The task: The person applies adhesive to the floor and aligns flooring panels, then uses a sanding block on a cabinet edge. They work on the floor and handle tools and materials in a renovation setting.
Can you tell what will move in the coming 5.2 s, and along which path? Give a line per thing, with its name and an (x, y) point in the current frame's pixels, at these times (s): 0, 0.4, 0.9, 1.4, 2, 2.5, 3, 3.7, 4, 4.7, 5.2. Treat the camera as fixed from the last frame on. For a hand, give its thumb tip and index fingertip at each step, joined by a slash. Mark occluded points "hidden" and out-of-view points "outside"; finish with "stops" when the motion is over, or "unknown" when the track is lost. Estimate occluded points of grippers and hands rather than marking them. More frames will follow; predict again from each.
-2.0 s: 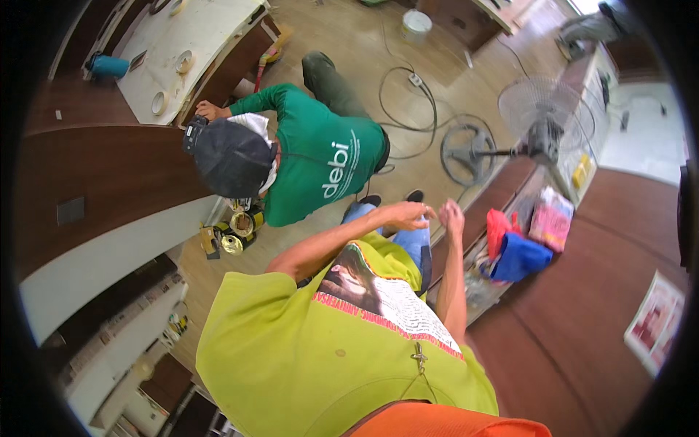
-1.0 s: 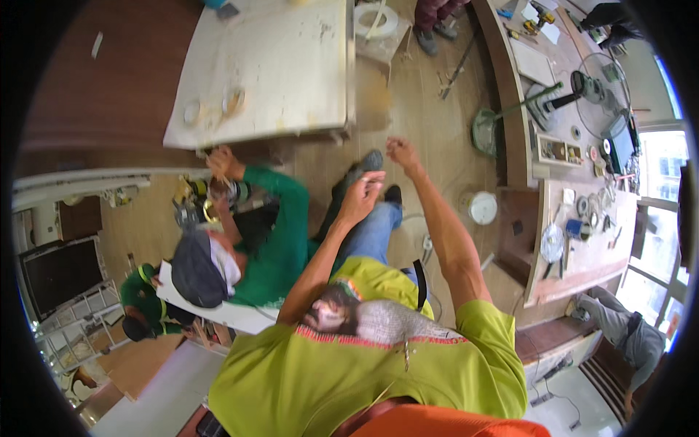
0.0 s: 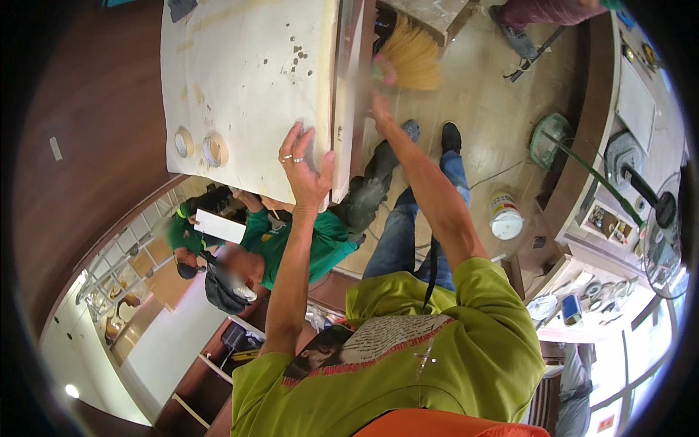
small yellow glue tube: hidden hidden hidden hidden hidden (390, 164) (379, 205) (377, 261) (371, 269) (364, 263) (362, 257)
yellow glue cap: hidden hidden hidden hidden hidden (393, 150) (382, 195) (374, 251) (368, 260) (360, 253) (359, 247)
brown wooden drawer: (364, 71) (378, 90) (387, 98) (425, 109) (435, 100) (425, 89) (396, 85) (368, 83) (358, 88) (364, 60) (357, 35)
yellow and blue blister pack: hidden hidden hidden (378, 63) (394, 53) (391, 56) hidden hidden hidden hidden hidden
left hand: (332, 153)/(311, 131) (343, 159)/(315, 129) (345, 156)/(318, 126) (343, 155)/(322, 129) (409, 72)/(397, 67) (392, 170)/(385, 165) (379, 212)/(378, 206) (379, 266)/(378, 262) (374, 275)/(370, 269) (365, 268)/(364, 262) (366, 262)/(364, 258)
right hand: (371, 86)/(363, 88) (388, 89)/(377, 92) (396, 89)/(385, 91) (438, 100)/(423, 104) (444, 100)/(428, 103) (433, 98)/(418, 101) (398, 83)/(391, 85) (377, 72)/(373, 73) (360, 82)/(357, 86) (346, 71)/(361, 52) (349, 37)/(370, 14)

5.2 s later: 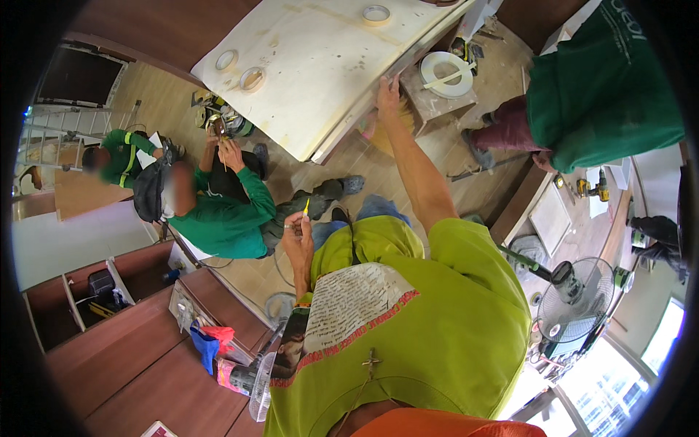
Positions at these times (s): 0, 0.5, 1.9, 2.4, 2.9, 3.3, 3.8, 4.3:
small yellow glue tube: (305, 213) (322, 195) (252, 302) (206, 333) (171, 324) (134, 270) (120, 208) (111, 142)
yellow glue cap: (307, 203) (326, 187) (247, 294) (207, 328) (170, 321) (142, 270) (120, 201) (111, 139)
left hand: (306, 218)/(304, 216) (321, 201)/(319, 198) (253, 305)/(255, 302) (203, 334)/(207, 332) (167, 319)/(170, 319) (137, 271)/(137, 269) (122, 209)/(122, 207) (112, 145)/(111, 142)
right hand: (382, 79)/(398, 76) (382, 82)/(393, 78) (350, 193)/(351, 192) (207, 323)/(206, 321) (171, 317)/(173, 317) (131, 268)/(136, 263) (118, 204)/(123, 205) (110, 140)/(113, 140)

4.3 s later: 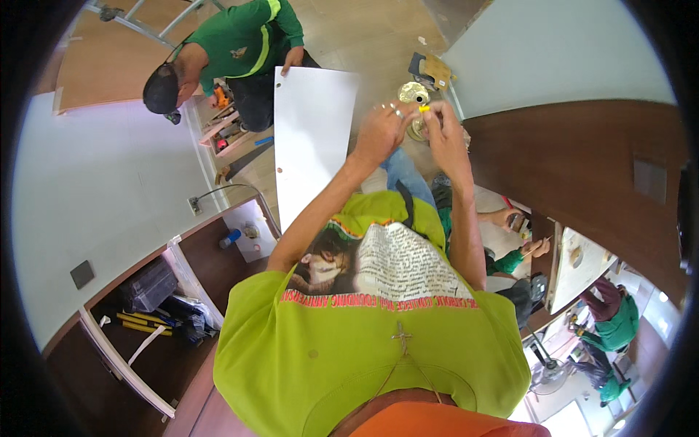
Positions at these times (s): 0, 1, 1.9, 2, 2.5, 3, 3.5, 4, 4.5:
small yellow glue tube: (415, 110) outside outside outside hidden hidden hidden outside outside
yellow glue cap: (424, 108) outside hidden hidden hidden hidden hidden outside outside
left hand: (412, 119)/(413, 110) outside outside outside unknown
right hand: (426, 113)/(426, 116) outside unknown

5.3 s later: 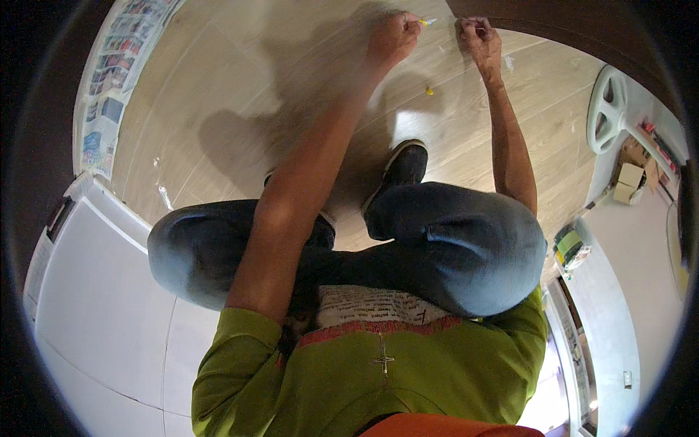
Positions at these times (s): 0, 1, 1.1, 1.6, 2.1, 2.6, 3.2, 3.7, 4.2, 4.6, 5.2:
small yellow glue tube: (424, 22) (428, 29) (429, 29) (447, 24) (447, 24) (449, 22) stops
left hand: (420, 28)/(415, 24) (424, 32)/(424, 32) (425, 34)/(424, 34) (446, 27)/(445, 32) (444, 26)/(446, 34) (449, 23)/(450, 33) (449, 23)/(445, 26) (442, 23)/(445, 33) (444, 22)/(445, 30) (449, 21)/(445, 29) (455, 25)/(445, 26)

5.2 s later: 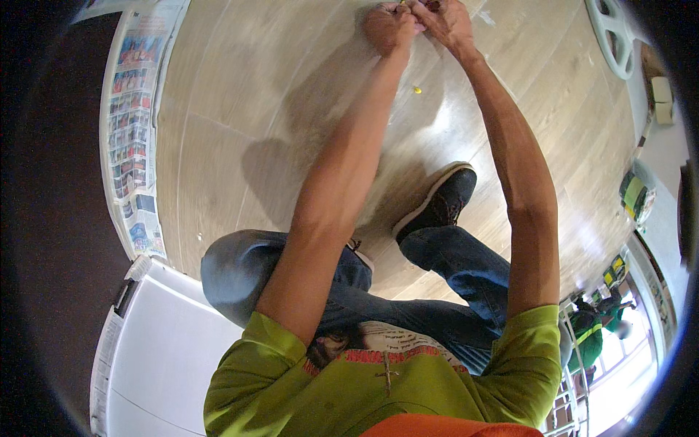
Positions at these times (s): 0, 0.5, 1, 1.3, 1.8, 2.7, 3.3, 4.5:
small yellow glue tube: (404, 3) (403, 7) (396, 16) (360, 16) (331, 25) (313, 47) (324, 59) (358, 69)
left hand: (409, 7)/(403, 12) (404, 10)/(407, 12) (398, 24)/(399, 23) (359, 17)/(361, 18) (329, 26)/(330, 26) (313, 51)/(313, 49) (327, 61)/(322, 58) (362, 74)/(358, 70)
right hand: (416, 3)/outside outside outside (417, 5)/outside (403, 13)/(399, 0) (407, 6)/outside (403, 1)/outside (399, 8)/outside

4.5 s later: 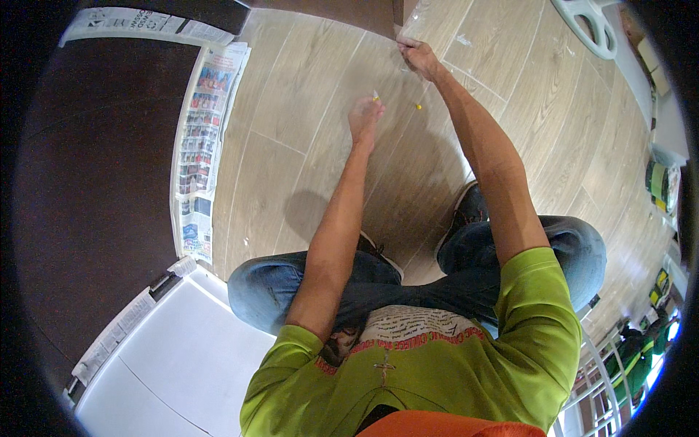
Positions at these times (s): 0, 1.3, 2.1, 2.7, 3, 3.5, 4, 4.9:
small yellow glue tube: (376, 98) hidden (250, 65) hidden hidden hidden hidden hidden
left hand: (378, 102)/(376, 100) (373, 85)/(368, 82) (245, 65)/(255, 64) unknown
right hand: (400, 50)/(396, 41) (417, 105)/(419, 100) (262, 60)/(267, 55) unknown

